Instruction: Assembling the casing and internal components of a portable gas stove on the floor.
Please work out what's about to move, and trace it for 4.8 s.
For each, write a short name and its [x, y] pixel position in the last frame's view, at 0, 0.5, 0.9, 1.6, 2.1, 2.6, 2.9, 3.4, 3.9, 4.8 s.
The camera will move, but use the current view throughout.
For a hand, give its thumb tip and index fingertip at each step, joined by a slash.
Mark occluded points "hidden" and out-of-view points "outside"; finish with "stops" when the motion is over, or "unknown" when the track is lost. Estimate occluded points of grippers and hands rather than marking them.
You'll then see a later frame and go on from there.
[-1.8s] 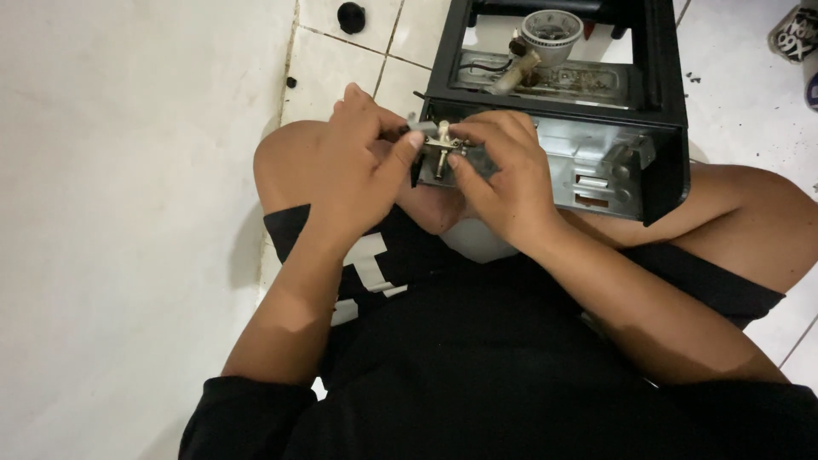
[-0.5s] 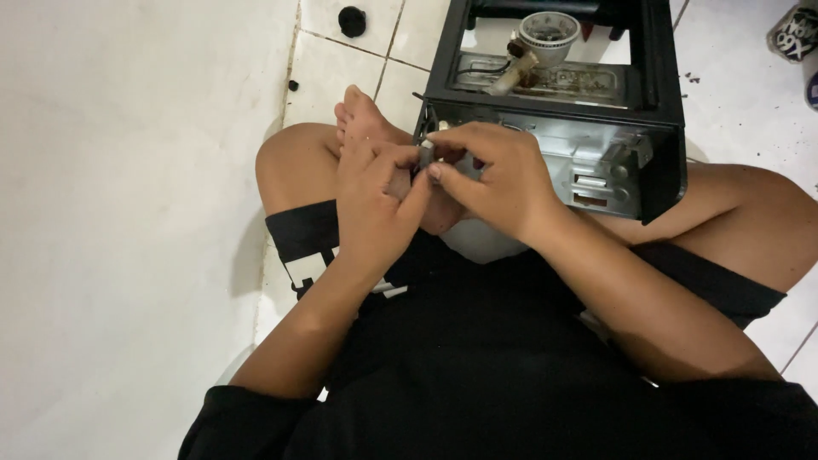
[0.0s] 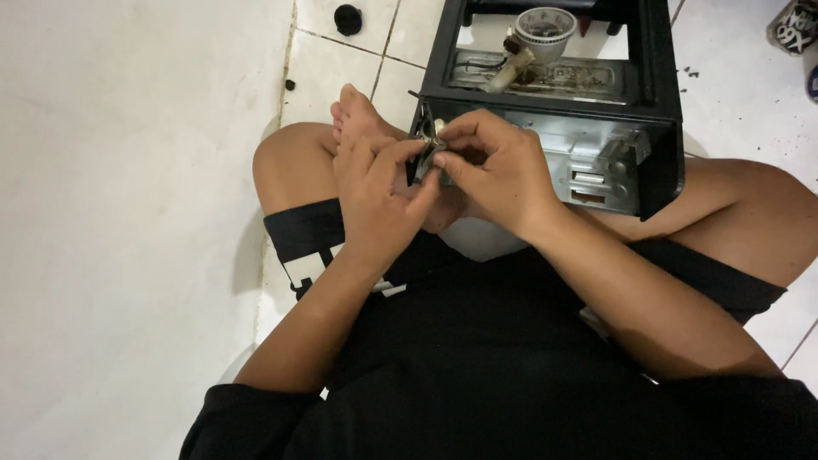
left hand: [437, 160]/[426, 140] [444, 160]/[439, 142] [424, 175]/[402, 121] [417, 171]/[406, 135] [422, 175]/[410, 134] [419, 160]/[405, 134] [415, 169]/[407, 144] [417, 172]/[404, 159] [422, 160]/[412, 142] [424, 175]/[410, 95]
right hand: [440, 158]/[439, 135] [442, 159]/[441, 134] [438, 153]/[437, 134] [423, 154]/[426, 140] [422, 145]/[424, 135] [420, 149]/[426, 139] [433, 152]/[425, 140] [423, 161]/[412, 146] [456, 180]/[456, 158] [456, 205]/[465, 206]

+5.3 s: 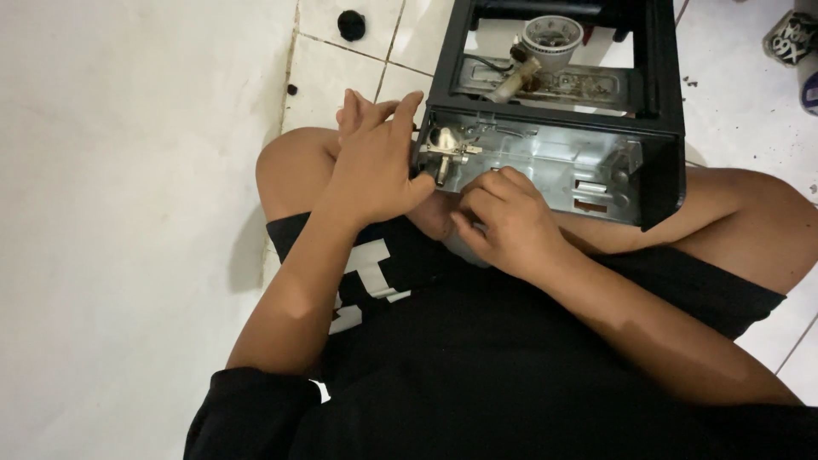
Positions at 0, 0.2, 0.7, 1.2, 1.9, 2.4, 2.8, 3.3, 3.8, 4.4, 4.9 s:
black portable gas stove body: [555, 102] [556, 101] [554, 101] [555, 103] [556, 104] [557, 102] [557, 101] [555, 96] [561, 97] [559, 95] [557, 81]
left hand: [425, 180]/[417, 92] [421, 177]/[414, 90] [427, 175]/[416, 127] [430, 165]/[420, 153] [430, 168]/[418, 149] [427, 160]/[415, 136] [422, 151]/[417, 130] [412, 137]/[411, 100] [418, 142]/[412, 108] [414, 143]/[408, 104] [400, 103]/[392, 63]
right hand: [453, 210]/[464, 213] [456, 210]/[465, 211] [456, 204]/[463, 206] [456, 203]/[466, 203] [457, 204]/[465, 204] [459, 201]/[465, 201] [461, 206]/[461, 194] [488, 224]/[482, 198] [660, 158]/[695, 100] [656, 194]/[689, 110] [683, 192]/[688, 107]

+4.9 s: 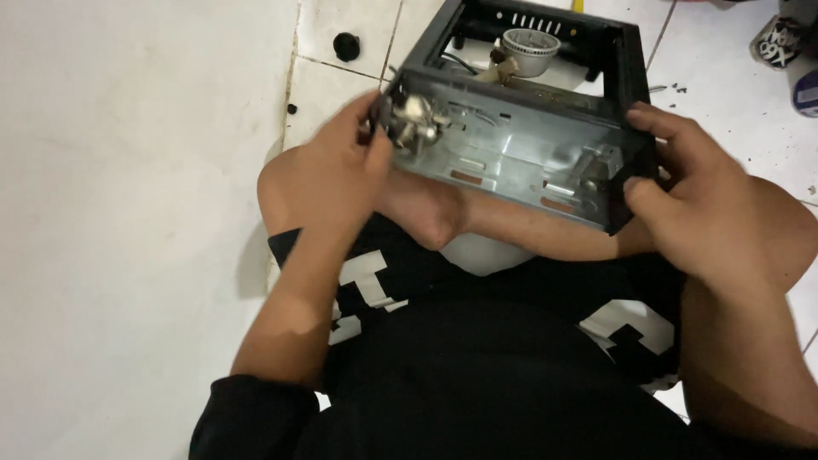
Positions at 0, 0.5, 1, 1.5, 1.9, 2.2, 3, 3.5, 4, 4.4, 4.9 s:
black portable gas stove body: [518, 102] [485, 103] [477, 96] [469, 91] [458, 79] [455, 76] [450, 72] [451, 79] [450, 77] [452, 72] [459, 69]
small grey lever piece: hidden [366, 5] outside outside outside outside outside outside outside outside outside
left hand: [382, 131]/[374, 97] [342, 27]/outside outside outside outside outside outside outside outside outside outside
right hand: [644, 193]/[637, 117] [581, 225]/[601, 169] [608, 200]/[596, 143] outside outside outside outside outside outside outside outside

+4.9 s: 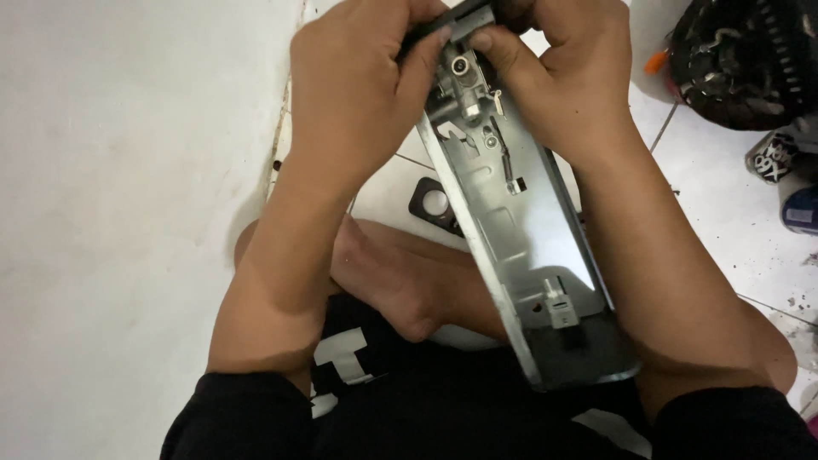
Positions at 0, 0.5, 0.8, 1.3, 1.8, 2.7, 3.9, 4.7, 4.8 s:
black portable gas stove body: [518, 198] [520, 204] [521, 203] [512, 207] [511, 207] [501, 245] [543, 171] [489, 190] [495, 196]
small grey lever piece: [473, 22] [470, 39] [469, 40] [453, 50] [456, 48] [468, 94] hidden hidden hidden
left hand: [439, 43]/[436, 21] [436, 56]/[437, 32] [434, 57]/[441, 36] [426, 78]/[430, 50] [430, 73]/[431, 44] [432, 112]/[430, 36] [501, 226]/[503, 183] [436, 246]/[438, 220] [441, 247]/[440, 222]
right hand: [472, 41]/[494, 22] [472, 55]/[482, 12] [474, 62]/[475, 25] [478, 65]/[468, 20] [465, 62]/[468, 26] [481, 95]/[490, 60] [488, 196]/[495, 205] [451, 278]/[478, 276] [457, 281]/[496, 259]

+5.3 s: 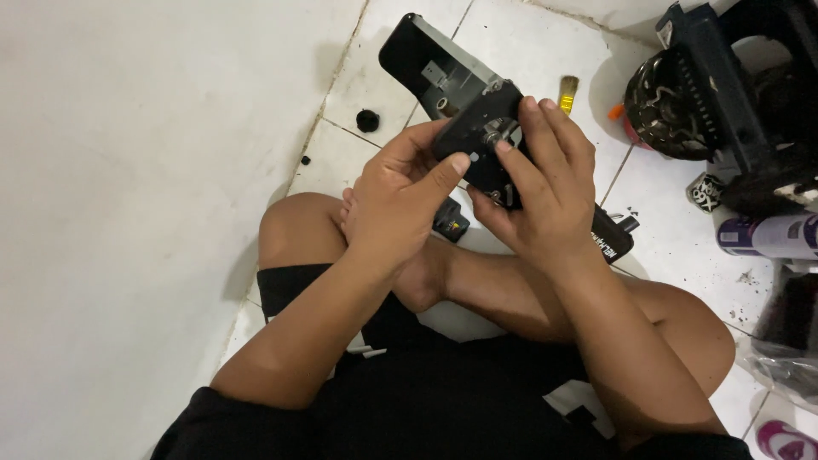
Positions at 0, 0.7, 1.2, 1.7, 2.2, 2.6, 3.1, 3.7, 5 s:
black portable gas stove body: [492, 138] [497, 139] [510, 155] [499, 136] [488, 140] [496, 137] [532, 147] [513, 139] [511, 142]
small dark screw: hidden hidden hidden hidden [662, 225] [669, 218] [706, 182] hidden hidden
left hand: [467, 161]/[456, 130] [471, 164]/[466, 130] [423, 141]/[410, 110] [378, 131]/[371, 115] [361, 144]/[355, 129] [371, 142]/[366, 126] [410, 172]/[398, 159] [422, 173]/[407, 149] [428, 171]/[414, 141]
right hand: [463, 178]/[494, 138] [484, 182]/[521, 134] [610, 167]/[687, 79] [687, 218]/[686, 203] [680, 231]/[678, 221] [678, 229]/[683, 222] [714, 192]/[734, 174] [402, 156]/[397, 147] [407, 149]/[402, 141]

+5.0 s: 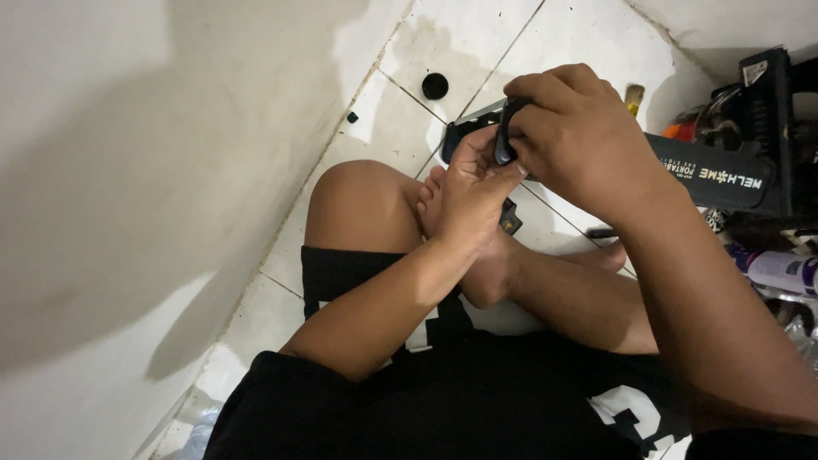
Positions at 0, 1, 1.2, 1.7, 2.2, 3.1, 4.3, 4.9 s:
black portable gas stove body: [626, 160] [596, 182] [592, 178] [596, 183] [594, 185] [605, 186] [618, 181] [613, 185]
right hand: [523, 141]/[521, 132] [525, 136]/[517, 109] [519, 138]/[515, 109] [514, 141]/[515, 123] [516, 137]/[526, 118] [528, 129]/[526, 105] [516, 144]/[527, 117] [581, 131]/[596, 103]

